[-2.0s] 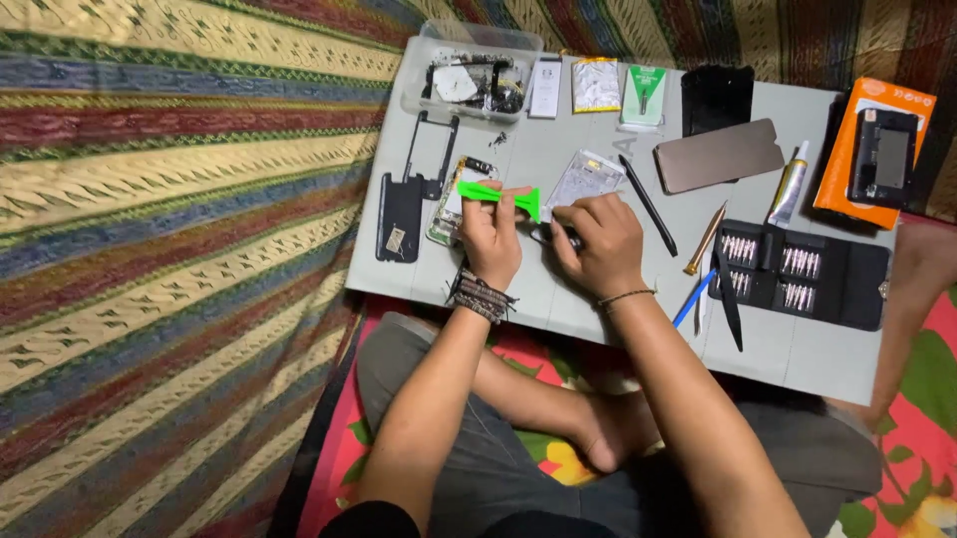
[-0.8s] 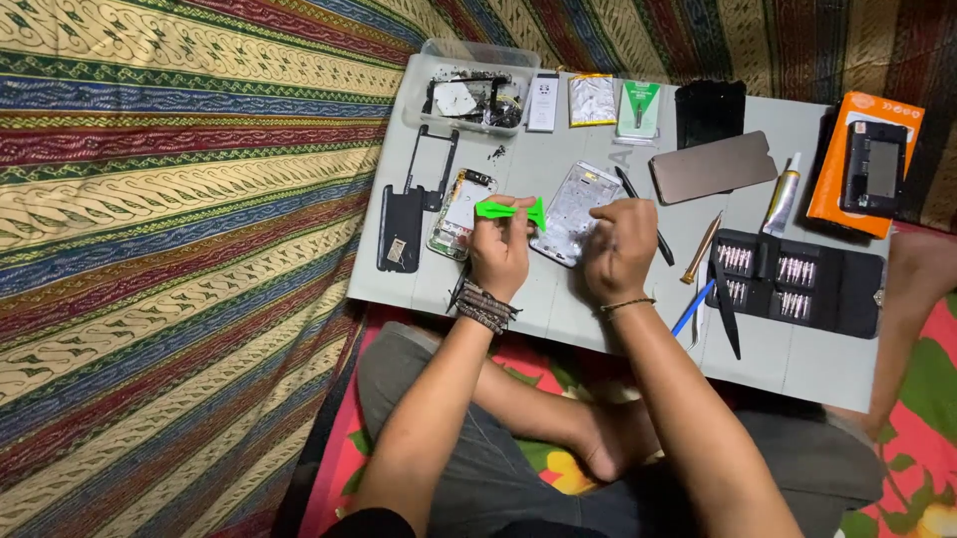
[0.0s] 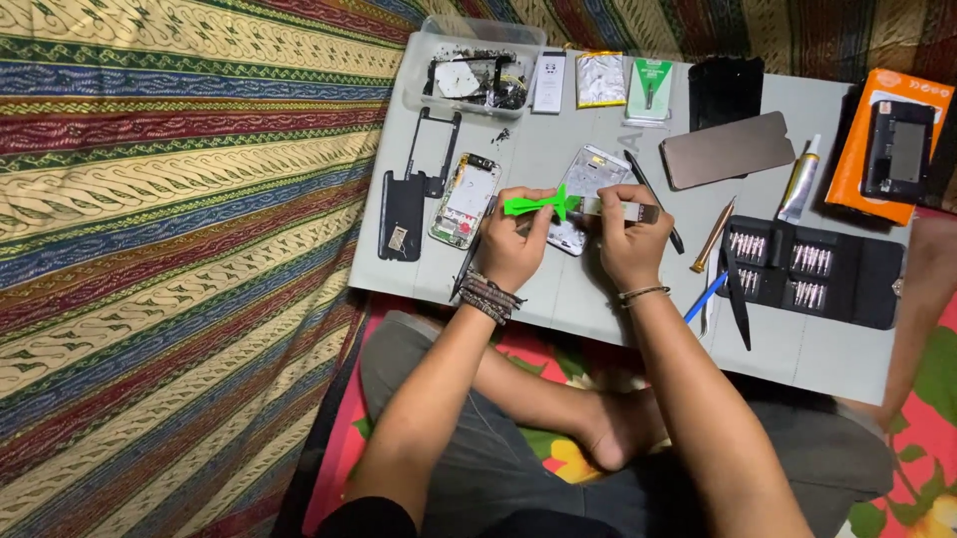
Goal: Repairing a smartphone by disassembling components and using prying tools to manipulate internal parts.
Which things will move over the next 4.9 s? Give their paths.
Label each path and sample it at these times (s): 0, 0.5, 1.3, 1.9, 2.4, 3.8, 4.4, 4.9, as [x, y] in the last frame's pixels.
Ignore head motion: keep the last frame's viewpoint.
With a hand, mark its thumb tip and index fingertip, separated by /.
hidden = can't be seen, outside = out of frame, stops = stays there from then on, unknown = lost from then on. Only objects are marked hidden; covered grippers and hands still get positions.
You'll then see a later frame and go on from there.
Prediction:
green plastic pry tool: [537, 203] [539, 207] [536, 206] [538, 208] [522, 197] [676, 278] [727, 215] [700, 230]
flat silver metal pry blade: [616, 211] [617, 204] [580, 214] [601, 212] [648, 187] [643, 231] stops
left hand: [546, 205]/[539, 198] [549, 207]/[542, 200] [548, 203]/[535, 204] [550, 206]/[542, 206] [535, 191]/[521, 197] [643, 362]/[652, 307] [644, 420]/[649, 398] [676, 400]/[674, 399]
right hand: [606, 189]/[601, 198] [616, 185]/[610, 190] [572, 211]/[575, 202] [592, 199]/[585, 196] [655, 175]/[645, 171] [673, 307]/[671, 280] [733, 253]/[730, 222] [704, 252]/[713, 221]

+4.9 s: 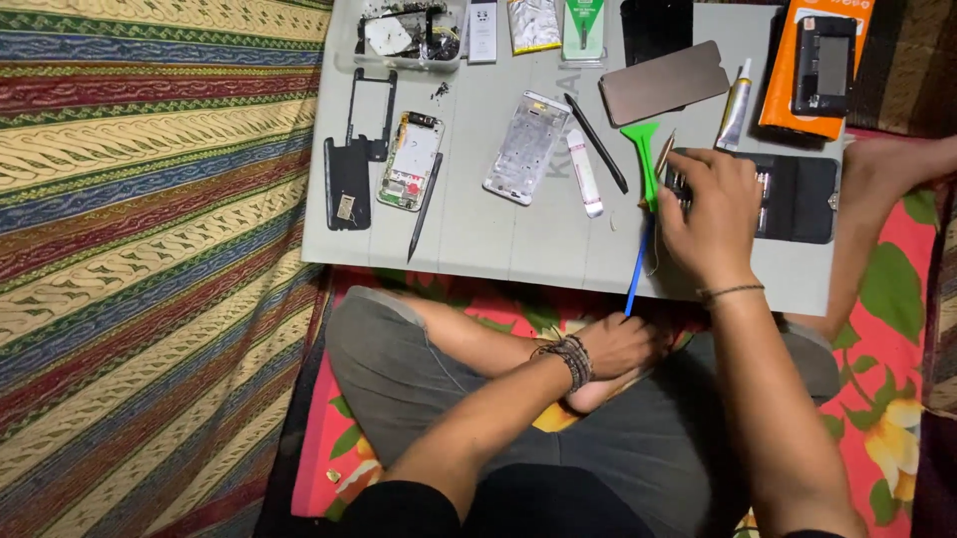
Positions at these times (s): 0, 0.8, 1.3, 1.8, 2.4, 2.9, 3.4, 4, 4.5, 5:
black phone with silver plate: [824, 66] [824, 66] [824, 66] [824, 66] [824, 66] [824, 66] [837, 79] [707, 117] [517, 213] [502, 218]
left hand: [650, 347]/[649, 346] [650, 362]/[651, 344] [649, 362]/[655, 339] [651, 356]/[646, 351] [637, 371]/[625, 355] [585, 235]/[576, 217] [557, 205]/[551, 181] [524, 191]/[517, 168] [481, 218]/[466, 182] [468, 219]/[463, 188]
right hand: [661, 194]/[667, 160] [749, 209]/[766, 184] [741, 210]/[759, 187] [736, 211]/[752, 192] [729, 204]/[749, 194] [796, 171]/[830, 150] [799, 122]/[853, 105] [712, 176]/[735, 152] [522, 253]/[541, 228] [523, 253]/[530, 231]

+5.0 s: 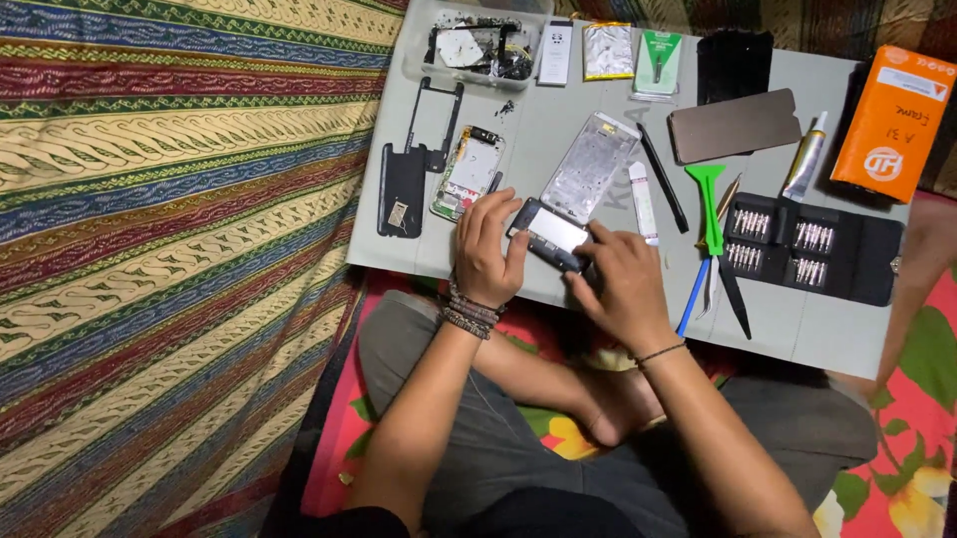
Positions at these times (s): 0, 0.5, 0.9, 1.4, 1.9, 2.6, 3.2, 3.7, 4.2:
black phone with silver plate: [555, 235] [570, 214] [561, 216] [556, 202] [555, 213] stops
left hand: [526, 233]/[523, 201] [502, 249]/[497, 242] [483, 239]/[480, 228] [492, 244]/[485, 235] [552, 250]/[621, 235] [507, 299]/[545, 245] [577, 316]/[585, 257] [674, 261]/[695, 203] [633, 187]/[670, 161]
right hand: [570, 271]/[580, 250] [590, 280]/[593, 266] [560, 297]/[569, 260] [563, 288]/[575, 243] [536, 350]/[537, 266] [533, 317]/[547, 213] [614, 290]/[569, 236] [640, 283]/[586, 223] [712, 247]/[659, 174]

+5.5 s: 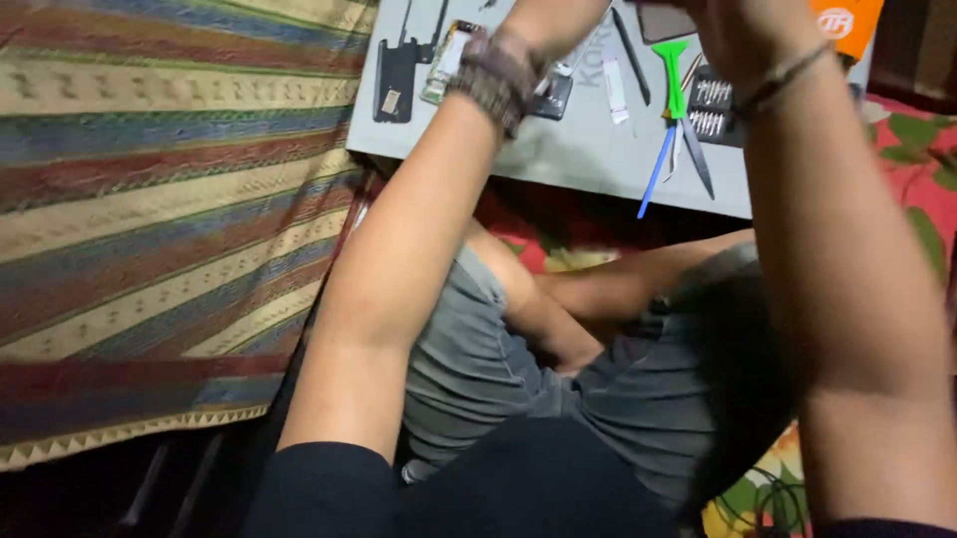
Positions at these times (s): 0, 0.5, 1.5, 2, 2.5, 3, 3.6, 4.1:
green plastic pry tool: [673, 79] [673, 79] [673, 79] [653, 53] [666, 3] [626, 70] [626, 46] [617, 70]
black phone with silver plate: [550, 94] [550, 94] [551, 47] [555, 18] outside stops
gold precision screwdriver: [691, 73] [691, 73] hidden hidden outside [705, 35] [679, 7] [669, 49]
left hand: outside/[596, 20] [531, 119]/[533, 57] [549, 118]/[556, 60] [554, 115]/[555, 59] [595, 60]/[596, 18] [631, 11]/outside [622, 3]/outside [558, 55]/[562, 38]
right hand: [678, 33]/[659, 21] [675, 117]/[693, 94] [696, 65]/[681, 66] [677, 41]/[677, 45] [738, 8]/outside [713, 45]/[711, 27] [688, 44]/[695, 28] [665, 51]/[662, 51]

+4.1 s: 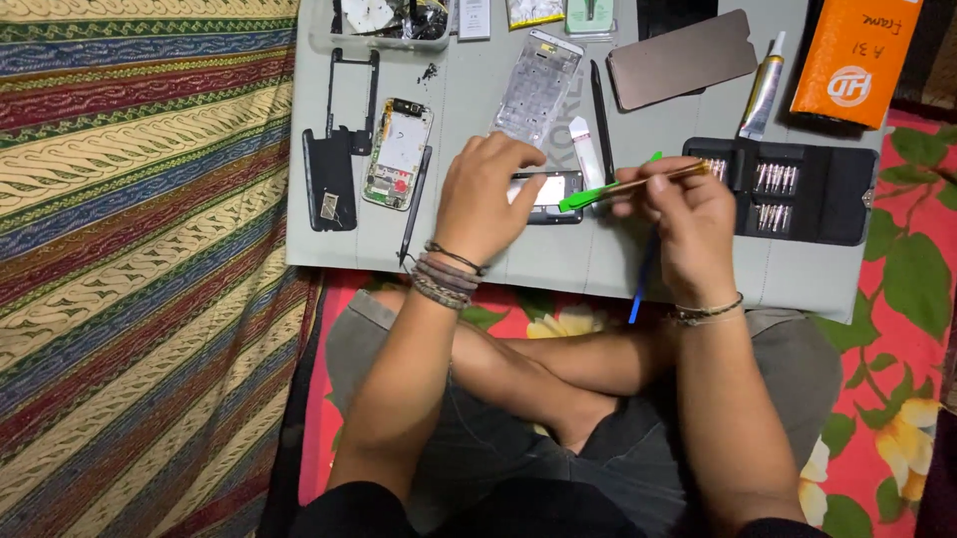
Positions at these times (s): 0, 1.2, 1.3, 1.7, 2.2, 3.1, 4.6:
green plastic pry tool: [604, 188] [619, 211] [619, 210] [612, 217] [605, 222] [610, 225] [613, 227]
gold precision screwdriver: [661, 176] [641, 170] [639, 170] [624, 169] [613, 167] [588, 147] hidden
left hand: [540, 183]/[543, 165] [574, 231]/[553, 169] [575, 234]/[554, 169] [565, 228]/[557, 174] stops
right hand: [657, 177]/[653, 169] [651, 164]/[633, 157] [647, 165]/[631, 156] [623, 169]/[619, 165] [609, 165]/[613, 158] [601, 152]/[599, 138] [604, 162]/[596, 149]

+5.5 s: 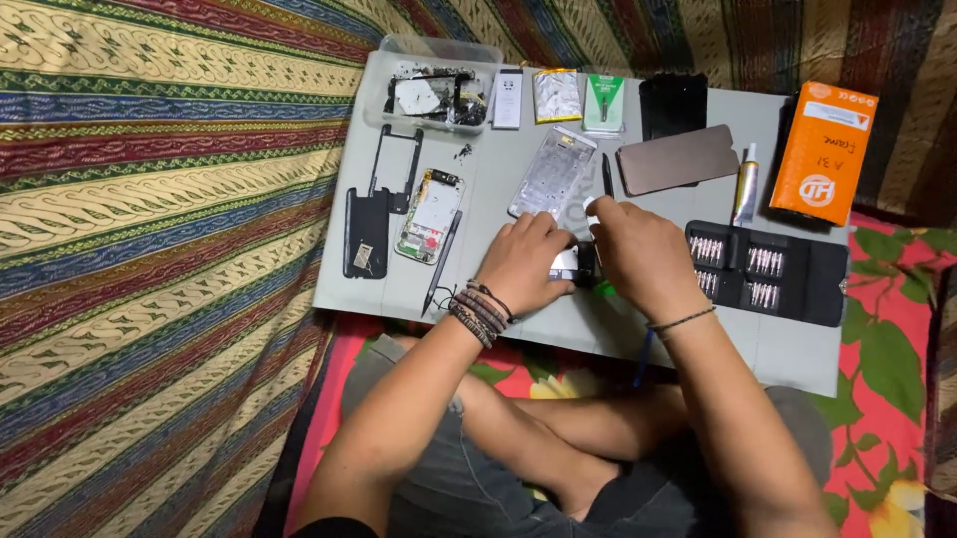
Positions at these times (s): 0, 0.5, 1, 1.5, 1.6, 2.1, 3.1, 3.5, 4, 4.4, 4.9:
green plastic pry tool: [606, 290] [601, 292] [601, 291] [607, 291] [608, 288] [609, 290] [609, 289] [609, 288] [608, 286] [623, 278] [625, 278]
gold precision screwdriver: hidden hidden hidden hidden hidden hidden hidden [610, 227] [619, 239] [629, 241] [633, 240]
left hand: [567, 288]/[563, 245] [566, 286]/[561, 247] [565, 284]/[563, 244] [566, 285]/[563, 246] [566, 286]/[562, 246] [567, 286]/[563, 246] [567, 287]/[565, 243] [567, 288]/[566, 242] [566, 288]/[566, 242] [568, 286]/[565, 241] [565, 267]/[565, 239]
right hand: [602, 233]/[594, 214] [602, 234]/[595, 222] [604, 232]/[600, 220] [603, 232]/[600, 225] [603, 232]/[598, 225] [603, 227]/[599, 221] [609, 230]/[607, 216] [611, 232]/[612, 215] [619, 241]/[622, 227] [636, 238]/[638, 229] [643, 235]/[643, 225]

